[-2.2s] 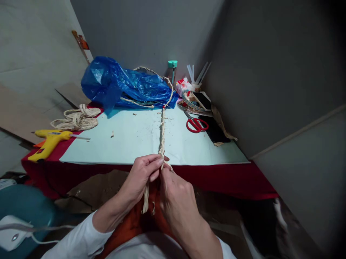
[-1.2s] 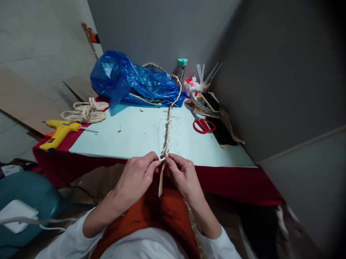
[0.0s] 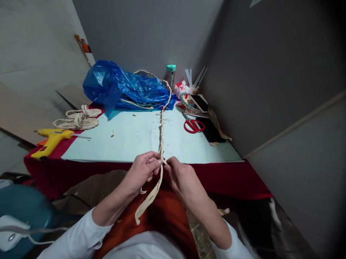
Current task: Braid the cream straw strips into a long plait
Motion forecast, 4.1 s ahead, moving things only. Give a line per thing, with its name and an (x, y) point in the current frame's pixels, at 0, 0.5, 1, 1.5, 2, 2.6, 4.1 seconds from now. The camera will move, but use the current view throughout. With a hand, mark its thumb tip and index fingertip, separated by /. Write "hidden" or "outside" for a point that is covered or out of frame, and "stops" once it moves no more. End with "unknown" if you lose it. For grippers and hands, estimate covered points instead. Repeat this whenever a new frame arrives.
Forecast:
left hand: (165, 160)/(163, 161) (166, 161)/(164, 162) (162, 160)/(160, 159) (159, 165)/(158, 162) (151, 165)/(153, 166) (156, 174)/(157, 180) (163, 166)/(165, 163)
right hand: (167, 167)/(165, 169) (167, 166)/(168, 175) (173, 162)/(168, 168) (159, 161)/(149, 164) (156, 162)/(150, 166) (161, 165)/(155, 169) (171, 169)/(167, 163)

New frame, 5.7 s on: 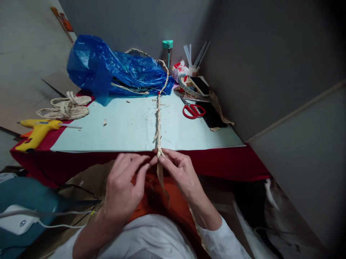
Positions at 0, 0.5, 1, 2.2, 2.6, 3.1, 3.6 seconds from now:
cream straw plait: (159, 122) (162, 122) (158, 121) (153, 117) (149, 118) (152, 116) (157, 115)
red-handled scissors: (191, 109) (191, 109) (191, 109) (187, 109) (184, 130) (178, 159) (177, 156)
left hand: (148, 164)/(152, 160) (166, 153)/(168, 151) (160, 152)/(158, 156) (153, 147)/(157, 149) (148, 146)/(153, 145) (157, 142)/(159, 141) (163, 147)/(168, 147)
right hand: (160, 156)/(150, 158) (166, 156)/(162, 149) (162, 161)/(161, 161) (193, 111)/(194, 108) (183, 143)/(183, 123) (178, 168)/(176, 141) (181, 163)/(178, 148)

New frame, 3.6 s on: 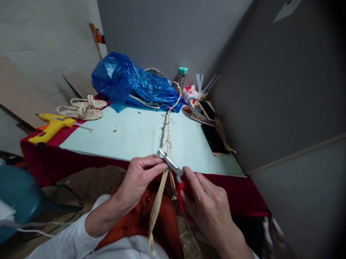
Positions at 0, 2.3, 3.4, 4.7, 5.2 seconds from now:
cream straw plait: (169, 134) (173, 133) (160, 128) (155, 140) (159, 138)
red-handled scissors: (182, 178) (198, 142) stops
cream straw strip: hidden hidden (157, 147) (154, 186) (157, 205)
bunch of loose straw strips: (221, 132) (221, 132) (171, 183) (167, 215) (159, 171)
left hand: (170, 166)/(174, 167) (173, 172)/(164, 169) (158, 169)/(157, 166) (152, 176)/(158, 170) (154, 178)/(158, 176)
right hand: (184, 185)/(183, 169) (215, 137)/(212, 138) (170, 173)/(169, 173) (155, 176)/(157, 180) (157, 179)/(158, 184)

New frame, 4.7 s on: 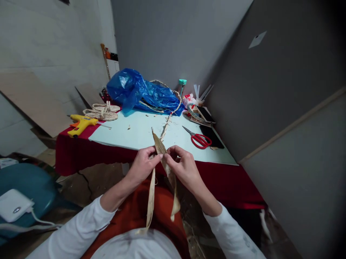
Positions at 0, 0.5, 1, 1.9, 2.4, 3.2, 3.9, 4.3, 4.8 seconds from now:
cream straw plait: (165, 129) (168, 129) (168, 133) (168, 134) (171, 137) (175, 138) (178, 136) (175, 136) (174, 136)
cream straw strip: (165, 163) (168, 175) (168, 172) (181, 167) (173, 179) (178, 167) hidden hidden hidden
bunch of loose straw strips: (175, 189) (168, 156) outside (215, 130) stops
left hand: (164, 155)/(167, 153) (165, 158)/(167, 158) (165, 161)/(162, 163) (166, 156)/(169, 158) (169, 160)/(167, 158) (176, 162)/(173, 162) (178, 164)/(176, 164) (172, 163)/(171, 161) (173, 165)/(170, 159)
right hand: (166, 155)/(167, 158) (169, 154)/(169, 159) outside (185, 149)/(180, 146) (172, 165)/(169, 167) (179, 166)/(177, 168) (174, 172)/(169, 176) (179, 164)/(174, 161) (172, 164)/(163, 164)

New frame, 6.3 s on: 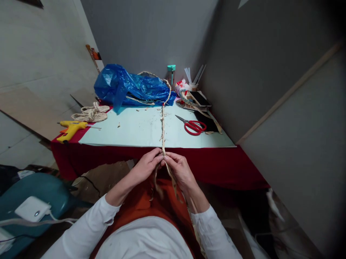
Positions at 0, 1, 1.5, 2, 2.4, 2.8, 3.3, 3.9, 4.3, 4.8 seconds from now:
left hand: (164, 156)/(166, 158) (161, 159)/(164, 157) (156, 159)/(154, 155) (150, 165)/(151, 171) (158, 175)/(163, 170) (152, 161)/(154, 152) (163, 161)/(164, 162) (156, 162)/(158, 161) (156, 163)/(157, 161) (153, 175)/(157, 180)
right hand: (164, 156)/(159, 157) (161, 173)/(155, 171) (156, 157)/(150, 159) (159, 159)/(154, 159) (158, 161)/(154, 158) (162, 160)/(158, 168) (165, 164)/(161, 163) (171, 165)/(164, 163) (156, 161)/(150, 159) (158, 163)/(154, 160)

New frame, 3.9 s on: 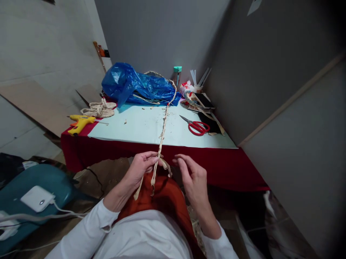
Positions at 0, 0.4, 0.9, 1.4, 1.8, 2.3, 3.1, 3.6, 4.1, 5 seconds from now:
left hand: (161, 158)/(163, 157) (162, 159)/(162, 157) (158, 170)/(161, 175) (155, 156)/(157, 157) (167, 159)/(167, 159) (166, 160)/(167, 161) (157, 160)/(156, 162) (162, 169)/(163, 176) (170, 163)/(173, 160) (164, 161)/(162, 168)
right hand: (176, 161)/(169, 159) (161, 157)/(155, 155) (163, 159)/(159, 156) (166, 159)/(159, 159) (169, 162)/(162, 156) (164, 176)/(160, 174) (162, 160)/(157, 160) (165, 162)/(160, 162) (167, 164)/(163, 157) (176, 162)/(171, 161)

